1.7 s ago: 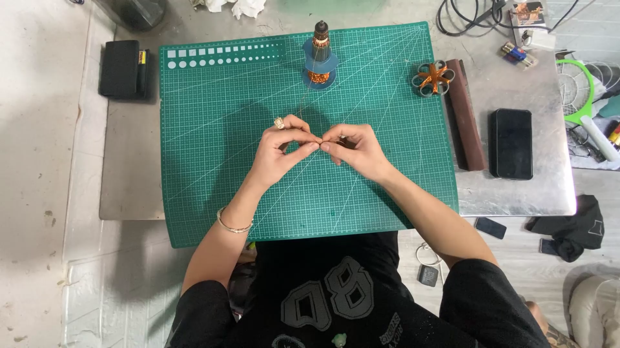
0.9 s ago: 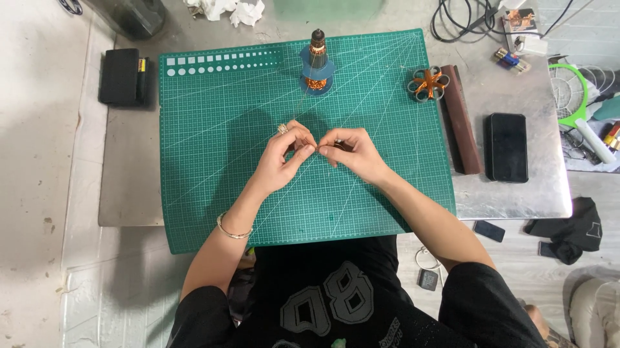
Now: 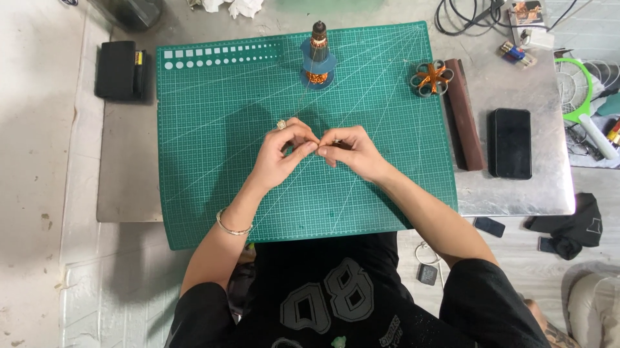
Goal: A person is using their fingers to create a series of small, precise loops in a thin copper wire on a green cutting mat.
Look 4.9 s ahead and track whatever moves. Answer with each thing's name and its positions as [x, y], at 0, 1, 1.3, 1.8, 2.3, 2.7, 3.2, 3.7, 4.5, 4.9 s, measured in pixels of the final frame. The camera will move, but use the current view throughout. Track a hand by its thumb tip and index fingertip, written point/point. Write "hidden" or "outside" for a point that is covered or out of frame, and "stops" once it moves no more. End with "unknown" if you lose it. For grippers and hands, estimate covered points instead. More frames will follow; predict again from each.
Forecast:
thin copper wire: [318, 144] [299, 116] [301, 118] [305, 117] [309, 120] stops
right hand: [318, 151]/[316, 154] [321, 138]/[317, 140] [321, 138]/[314, 138] [321, 140]/[314, 145] [325, 142]/[317, 141] [323, 145]/[316, 146] [322, 142]/[316, 142] [323, 143]/[319, 141] [327, 140]/[322, 139] [328, 140]/[321, 141]

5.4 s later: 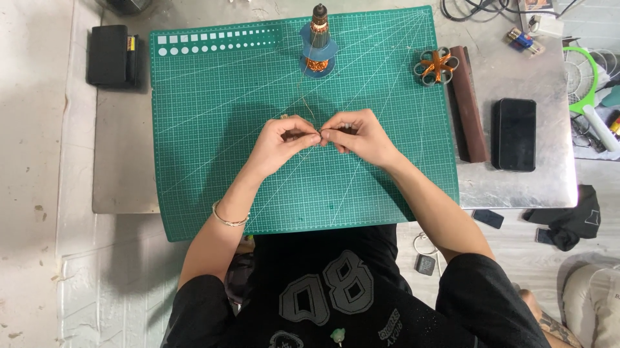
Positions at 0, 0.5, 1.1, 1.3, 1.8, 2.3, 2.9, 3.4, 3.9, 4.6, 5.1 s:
thin copper wire: [309, 109] [299, 112] [295, 110] [301, 112] [297, 113] [301, 112] [305, 110] [305, 109] [306, 109] [296, 113] [298, 112]
left hand: [320, 140]/[320, 138] [319, 141]/[318, 136] [319, 142]/[319, 135] [317, 141]/[320, 136] [313, 138]/[317, 135] [310, 136]/[319, 134] [312, 136]/[318, 136] [310, 135]/[317, 137] [310, 139]/[315, 138] [307, 146]/[315, 142] [312, 145]/[319, 146]

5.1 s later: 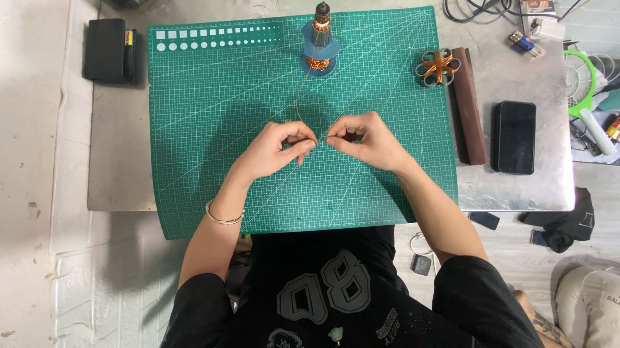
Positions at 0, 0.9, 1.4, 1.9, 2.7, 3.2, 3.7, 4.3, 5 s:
thin copper wire: [297, 111] [304, 116] [309, 118] [309, 118] [323, 116] [330, 119] [341, 105] [316, 118] [327, 121]
left hand: [311, 145]/[318, 145] [303, 150]/[308, 154] [299, 151]/[304, 155] [299, 151]/[305, 155] [311, 150]/[315, 150] [310, 159]/[314, 161] [294, 128]/[297, 139] [320, 146]/[322, 135] [317, 144]/[322, 141]
right hand: [331, 142]/[324, 141] [333, 141]/[325, 142] [336, 139]/[329, 139] [345, 131]/[342, 132] [324, 140]/[318, 141] [332, 127]/[328, 132] [344, 111]/[340, 117] [327, 138]/[320, 141] [332, 142]/[324, 146]

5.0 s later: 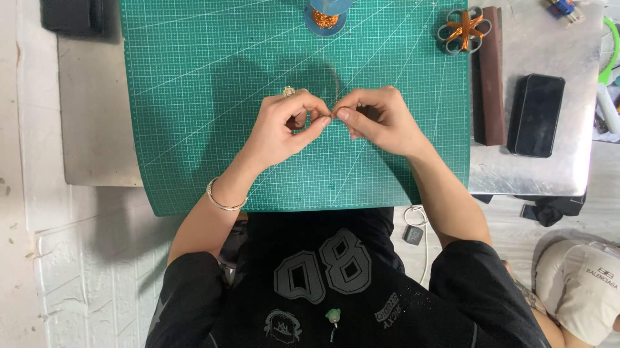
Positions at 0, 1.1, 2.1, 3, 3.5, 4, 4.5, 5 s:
thin copper wire: [337, 89] [344, 78] [344, 81] [334, 83] [327, 80] [321, 74] [319, 71] [313, 72]
left hand: [324, 117]/[330, 113] [324, 117]/[329, 114] [325, 122]/[328, 119] [324, 115]/[327, 111] [324, 117]/[331, 112] [326, 111]/[332, 112] [323, 106]/[329, 101] [323, 104]/[327, 100]

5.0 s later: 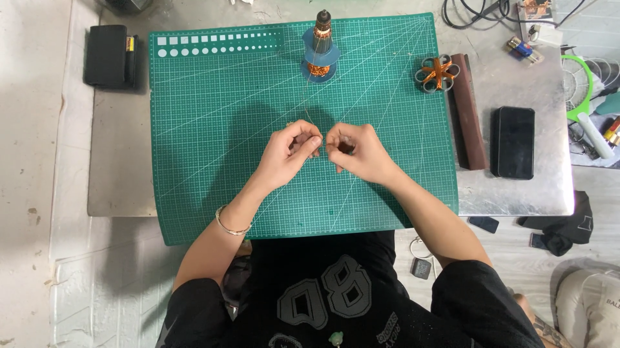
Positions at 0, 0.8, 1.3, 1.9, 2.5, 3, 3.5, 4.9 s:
thin copper wire: [308, 114] [269, 89] [322, 117] [321, 116] [318, 120] [347, 112] [319, 116] [319, 120]
left hand: [317, 140]/[321, 137] [276, 112]/[281, 112] [317, 142]/[318, 135] [317, 143]/[319, 139] [315, 147]/[314, 147] [269, 117]/[271, 117] [320, 140]/[322, 140] [314, 139]/[315, 146]
right hand: [328, 153]/[327, 153] [345, 140]/[342, 143] [323, 145]/[318, 142] [322, 139]/[320, 136] [321, 145]/[322, 148] [358, 112]/[354, 117] [329, 140]/[325, 142] [333, 138]/[330, 138]

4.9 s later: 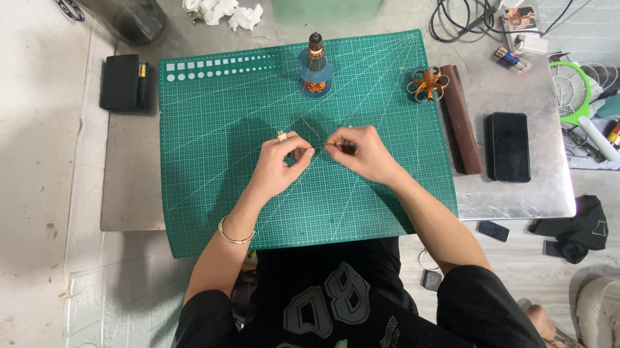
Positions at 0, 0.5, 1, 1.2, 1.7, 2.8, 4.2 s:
thin copper wire: [315, 132] [317, 130] [315, 135] [315, 141] [302, 136] [304, 130] [310, 131]
left hand: [311, 151]/[312, 157] [305, 145]/[307, 153] [306, 153]/[309, 156] [310, 147]/[315, 144] [315, 150]/[319, 146] [316, 147]/[319, 141] [312, 149]/[316, 153]
right hand: [330, 149]/[326, 149] [338, 141]/[337, 142] [341, 138]/[340, 138] [334, 149]/[331, 150] [326, 154]/[322, 153] stops

